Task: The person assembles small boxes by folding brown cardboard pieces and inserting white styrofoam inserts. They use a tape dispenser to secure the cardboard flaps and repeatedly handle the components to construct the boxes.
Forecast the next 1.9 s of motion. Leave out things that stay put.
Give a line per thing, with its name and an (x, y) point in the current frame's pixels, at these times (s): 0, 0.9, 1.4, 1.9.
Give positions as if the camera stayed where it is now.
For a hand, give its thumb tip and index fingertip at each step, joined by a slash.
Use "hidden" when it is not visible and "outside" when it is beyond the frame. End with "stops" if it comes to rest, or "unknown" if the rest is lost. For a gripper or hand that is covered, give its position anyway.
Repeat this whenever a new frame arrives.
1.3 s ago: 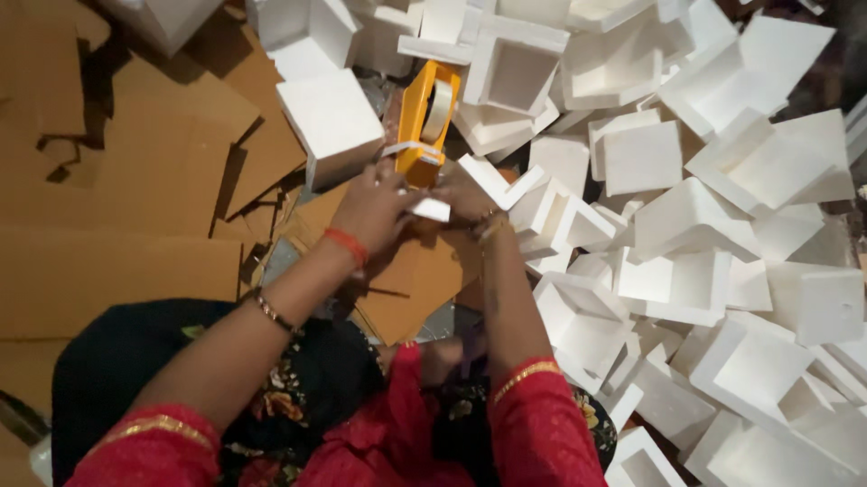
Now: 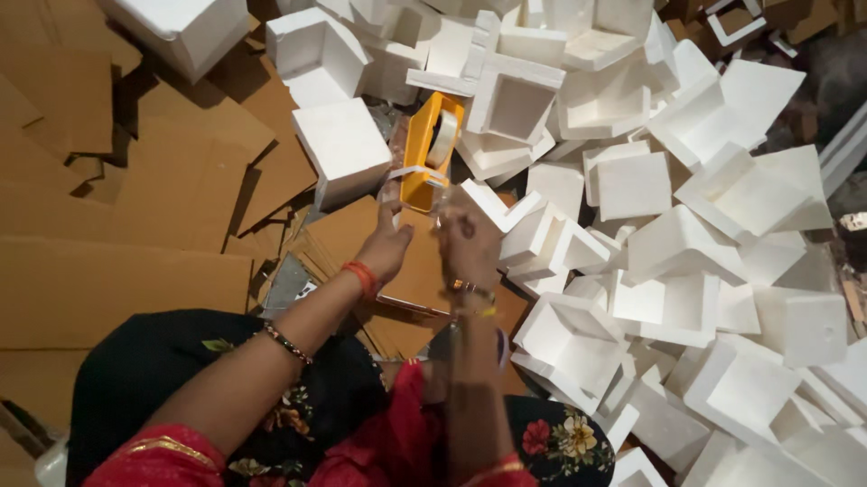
brown cardboard box with foam insert: (420, 268) (438, 278) (449, 368) hidden
white styrofoam corner insert: (546, 246) (546, 246) (546, 246) (528, 251)
strip of clear tape: (439, 203) (457, 223) (462, 315) hidden
left hand: (409, 226)/(399, 205) (439, 270)/(443, 216) (415, 342)/(465, 272) (390, 262)/(404, 234)
right hand: (444, 215)/(442, 216) (480, 197)/(457, 206) (474, 295)/(456, 295) (518, 208)/(521, 178)

